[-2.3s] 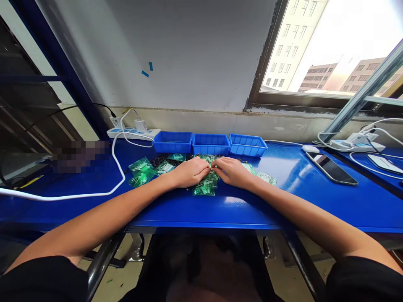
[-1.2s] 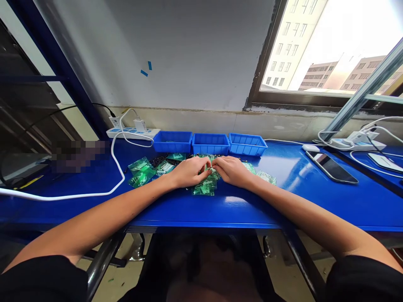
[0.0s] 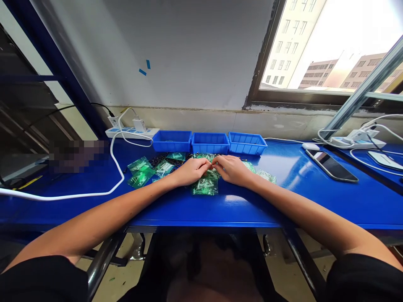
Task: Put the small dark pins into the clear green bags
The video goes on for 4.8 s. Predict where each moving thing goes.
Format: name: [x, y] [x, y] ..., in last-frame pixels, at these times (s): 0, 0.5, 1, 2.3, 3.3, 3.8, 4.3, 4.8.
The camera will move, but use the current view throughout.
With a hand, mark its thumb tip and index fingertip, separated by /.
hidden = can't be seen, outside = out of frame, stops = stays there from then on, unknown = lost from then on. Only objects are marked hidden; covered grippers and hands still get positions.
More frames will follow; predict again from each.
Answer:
right hand: [213, 166]/[211, 166] [214, 166]/[212, 167] [214, 165]/[212, 167] [215, 168]/[214, 171] [212, 167]/[213, 168] [214, 166]/[213, 168] [216, 164]/[214, 167] [221, 160]/[218, 162]

